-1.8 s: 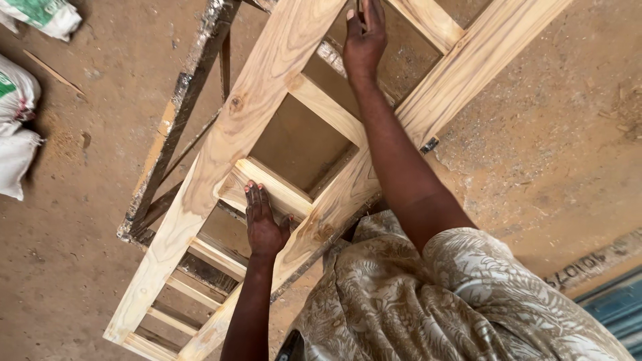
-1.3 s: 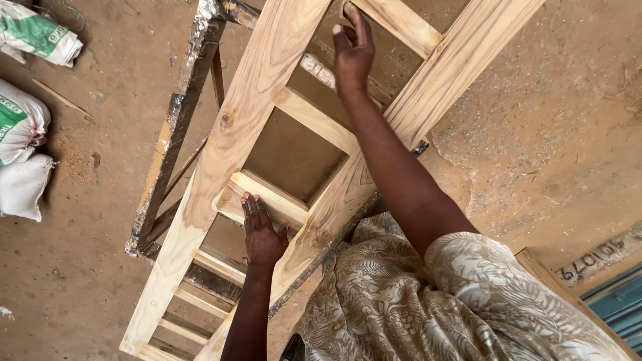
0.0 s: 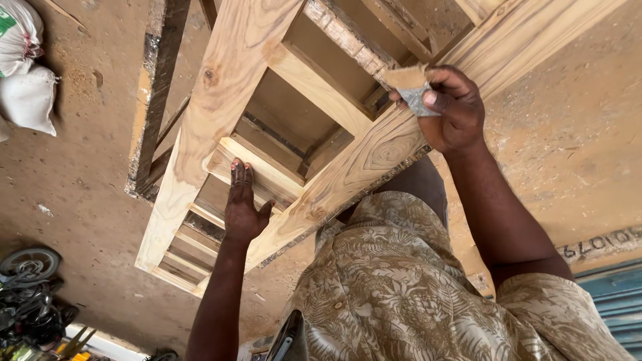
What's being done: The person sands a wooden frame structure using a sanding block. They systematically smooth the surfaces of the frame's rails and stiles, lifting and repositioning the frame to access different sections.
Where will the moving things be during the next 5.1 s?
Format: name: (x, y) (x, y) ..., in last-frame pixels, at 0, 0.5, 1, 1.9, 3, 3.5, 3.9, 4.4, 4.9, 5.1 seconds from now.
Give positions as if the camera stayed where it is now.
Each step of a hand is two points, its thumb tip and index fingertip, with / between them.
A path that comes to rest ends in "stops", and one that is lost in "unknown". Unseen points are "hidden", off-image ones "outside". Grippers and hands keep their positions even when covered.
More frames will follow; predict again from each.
small grey and brown sanding piece: (413, 88) (466, 107) (433, 144) (501, 333) outside outside outside outside outside outside
ladder-like wooden frame: (554, 318) (554, 318) (554, 318) (554, 318) (554, 318) (554, 318) (558, 337) outside outside outside
left hand: (274, 202)/(245, 165) (275, 200)/(244, 164) (278, 195)/(249, 161) (353, 203)/(348, 191) (496, 321)/(508, 315) outside unknown
right hand: (429, 96)/(426, 78) (477, 111)/(476, 97) (452, 145)/(455, 133) (508, 338)/(513, 333) outside outside outside outside outside outside

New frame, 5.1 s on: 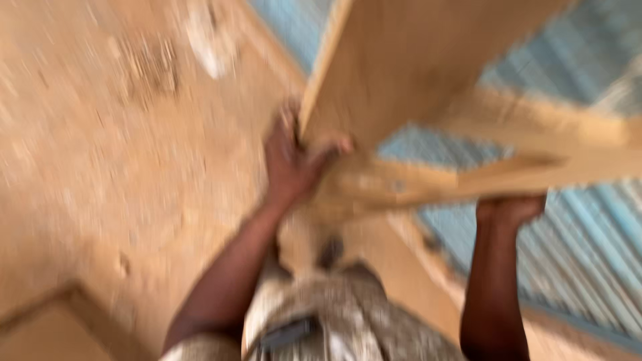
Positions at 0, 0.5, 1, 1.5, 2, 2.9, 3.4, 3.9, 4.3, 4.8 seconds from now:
small grey and brown sanding piece: (454, 216) (361, 140) (245, 108) (267, 212) (177, 300) hidden hidden hidden outside outside
ladder-like wooden frame: (401, 175) (295, 210) (227, 222) (129, 359) outside outside outside outside outside outside
left hand: (342, 138)/(310, 109) (141, 163)/(117, 160) (217, 199)/(180, 184) (143, 329)/(123, 311) outside unknown
right hand: (543, 180)/(532, 157) (343, 125)/(338, 109) (251, 110)/(243, 108) (266, 218)/(264, 212) (177, 302)/(180, 300) unknown

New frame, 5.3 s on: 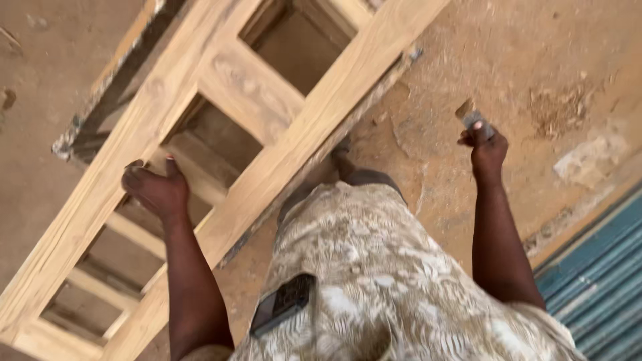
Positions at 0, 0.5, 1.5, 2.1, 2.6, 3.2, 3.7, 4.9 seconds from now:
small grey and brown sanding piece: (473, 118) (500, 117) (493, 107) outside outside outside outside outside
ladder-like wooden frame: (251, 92) (303, 69) stops
left hand: (183, 148)/(148, 151) (372, 76)/(363, 36) unknown
right hand: (479, 121)/(471, 124) (505, 119)/(496, 126) (500, 107)/(492, 114) outside outside outside outside outside

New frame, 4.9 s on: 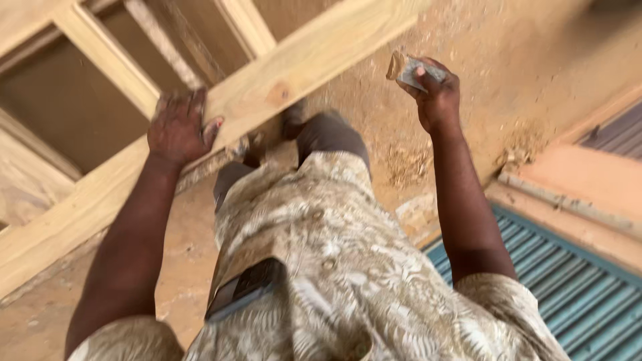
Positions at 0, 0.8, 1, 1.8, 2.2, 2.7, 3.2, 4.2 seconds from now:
small grey and brown sanding piece: (411, 72) (487, 2) outside outside outside outside outside outside
left hand: (220, 122)/(200, 92) outside outside (333, 46)/(314, 34) (332, 49)/(312, 44) (334, 51)/(313, 43) (335, 48)/(315, 38) (342, 41)/(320, 35)
right hand: (418, 69)/(412, 62) (505, 6)/(496, 5) outside outside outside (387, 6)/outside outside outside

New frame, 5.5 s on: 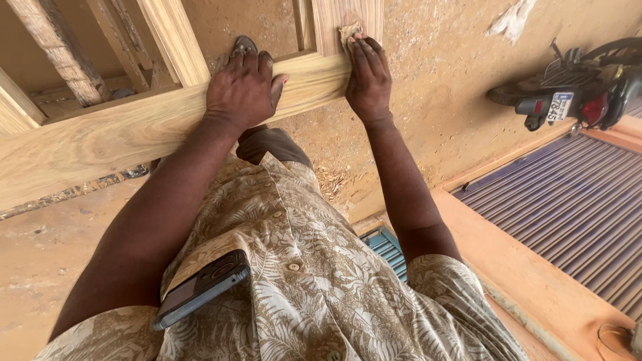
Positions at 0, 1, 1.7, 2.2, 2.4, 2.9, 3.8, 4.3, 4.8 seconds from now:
small grey and brown sanding piece: (351, 36) (352, 27) (344, 51) (355, 38) (359, 33) (365, 39) (374, 4) (362, 31) (364, 51)
right hand: (357, 57)/(352, 41) (362, 58)/(349, 39) (361, 47)/(346, 41) (372, 50)/(360, 36) (365, 56)/(354, 40) (381, 47)/(366, 36) (375, 12)/(362, 6) (371, 38)/(354, 30) (371, 50)/(356, 45)

